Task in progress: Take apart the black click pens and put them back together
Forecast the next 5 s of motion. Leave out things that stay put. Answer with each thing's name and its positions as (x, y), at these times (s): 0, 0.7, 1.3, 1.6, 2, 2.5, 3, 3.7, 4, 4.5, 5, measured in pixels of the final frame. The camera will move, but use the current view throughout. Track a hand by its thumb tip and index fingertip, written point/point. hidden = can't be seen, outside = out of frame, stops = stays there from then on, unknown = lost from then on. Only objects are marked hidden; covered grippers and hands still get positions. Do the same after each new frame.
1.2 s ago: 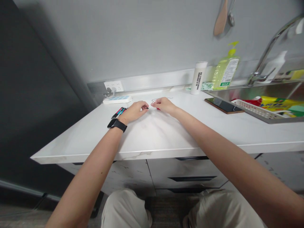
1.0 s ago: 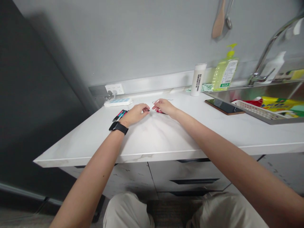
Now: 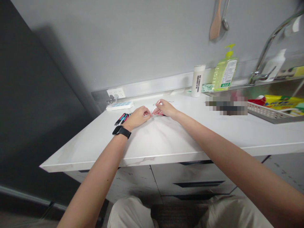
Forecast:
white pen ink refill: (156, 108) (158, 110) (160, 121) stops
left hand: (150, 116)/(150, 116) (151, 120)/(151, 121) (149, 120)/(150, 121) (149, 120)/(150, 120) (149, 120)/(150, 120) (148, 120)/(149, 120) (145, 116)/(146, 118) (143, 119)/(146, 118) (143, 121)/(146, 119) (144, 121)/(147, 119) (147, 117)/(149, 116)
right hand: (155, 104)/(157, 105) (162, 104)/(162, 100) (157, 118)/(157, 118) (159, 114)/(155, 117) (154, 119)/(154, 119) (163, 115)/(164, 116) (162, 112)/(160, 114) (154, 117)/(156, 119) (153, 121)/(150, 124) (155, 119)/(150, 120) (158, 113)/(153, 111)

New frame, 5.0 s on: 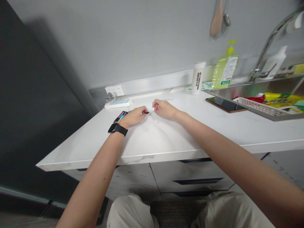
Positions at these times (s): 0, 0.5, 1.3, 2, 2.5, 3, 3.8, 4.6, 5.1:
right hand: (158, 111)/(152, 108) (157, 111)/(152, 108) (155, 111)/(152, 108) (161, 111)/(158, 112) (159, 113)/(156, 114) (160, 112)/(155, 111) (161, 109)/(155, 109) (155, 109)/(155, 111) (161, 110)/(153, 108)

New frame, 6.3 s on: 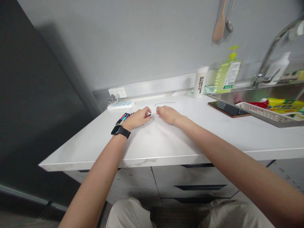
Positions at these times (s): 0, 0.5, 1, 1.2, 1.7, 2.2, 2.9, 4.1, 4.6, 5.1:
pink pen barrel with black clicker: (163, 115) (163, 115) (163, 115) (163, 115) (163, 115) (163, 115) (162, 114) (160, 112) (160, 111) (157, 113)
black pen grip section: (149, 115) (148, 109) (149, 110) (149, 111) (149, 111) (150, 110) (147, 115) (146, 121) stops
white pen ink refill: (155, 115) (159, 99) (157, 101) (157, 103) (156, 105) (155, 106) (152, 109) (154, 114) (149, 114) (147, 113)
left hand: (151, 118)/(151, 114) (149, 111)/(151, 112) (151, 112)/(152, 113) (151, 113)/(152, 113) (151, 114)/(151, 113) (151, 112)/(152, 111) (149, 116)/(150, 115) (153, 115)/(154, 117) (150, 116)/(152, 116) (149, 114)/(150, 115)
right hand: (161, 116)/(157, 114) (156, 103)/(158, 101) (154, 105)/(155, 103) (153, 105)/(152, 103) (155, 104)/(154, 103) (153, 106)/(152, 102) (163, 117)/(162, 119) (158, 114)/(155, 113) (162, 113)/(161, 112) (161, 114)/(157, 114)

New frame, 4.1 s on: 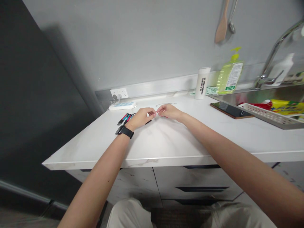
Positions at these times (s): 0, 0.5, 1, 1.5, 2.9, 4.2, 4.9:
black pen grip section: (148, 122) (148, 122) (148, 122) (148, 122) (148, 114) (148, 114) (150, 117)
white pen ink refill: (156, 114) (151, 114) (149, 113) (149, 113) (155, 110) (153, 111) hidden
left hand: (155, 116)/(156, 117) (151, 116)/(153, 117) (151, 114)/(152, 115) (151, 113)/(152, 114) (148, 114)/(150, 114) (148, 116)/(150, 115) (154, 117)/(153, 114)
right hand: (159, 115)/(157, 113) (164, 113)/(163, 113) (163, 114)/(159, 115) (161, 115)/(158, 115) (167, 113)/(164, 110) (166, 113)/(160, 110) (160, 109)/(161, 104)

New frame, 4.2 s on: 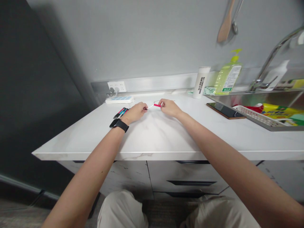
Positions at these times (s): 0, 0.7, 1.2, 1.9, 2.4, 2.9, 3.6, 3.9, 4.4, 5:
pink pen barrel with black clicker: (159, 106) (157, 106) (158, 102) (159, 100) (159, 98) (159, 96) (160, 96) (160, 97) (159, 96) (158, 96)
black pen grip section: (145, 109) (148, 112) (153, 114) (154, 111) (157, 109) stops
left hand: (145, 111)/(148, 111) (151, 113)/(150, 110) (154, 115)/(152, 107) (156, 112)/(153, 104) stops
right hand: (163, 109)/(158, 107) (157, 105)/(159, 101) (157, 98)/(159, 93) (156, 99)/(157, 93) (155, 100)/(156, 98) (154, 99)/(155, 101) (153, 101)/(156, 104) (153, 101)/(156, 104) (154, 100)/(156, 103) (152, 101)/(159, 104)

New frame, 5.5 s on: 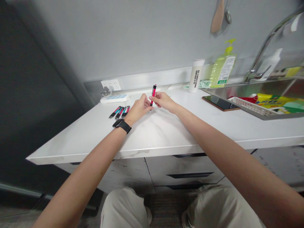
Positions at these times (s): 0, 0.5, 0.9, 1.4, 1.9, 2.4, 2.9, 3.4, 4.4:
pink pen barrel with black clicker: (153, 94) (155, 93) (155, 94) (153, 94) (151, 94) (153, 97) (153, 99) (153, 106) (158, 111)
black pen grip section: (151, 107) (151, 104) (151, 104) (150, 107) (151, 108) (152, 110) (154, 112) (157, 117) (160, 117)
left hand: (154, 109)/(148, 104) (153, 108)/(147, 103) (153, 108)/(148, 105) (151, 106)/(147, 104) (152, 107)/(147, 105) (154, 107)/(149, 108) (153, 107)/(150, 109) (152, 109)/(148, 114) (152, 112)/(146, 117)
right hand: (146, 97)/(153, 100) (146, 98)/(154, 99) (149, 96)/(152, 98) (151, 98)/(150, 99) (148, 98)/(152, 102) (151, 99)/(151, 88) (152, 99)/(150, 88) (153, 108)/(149, 100) (157, 110)/(153, 109)

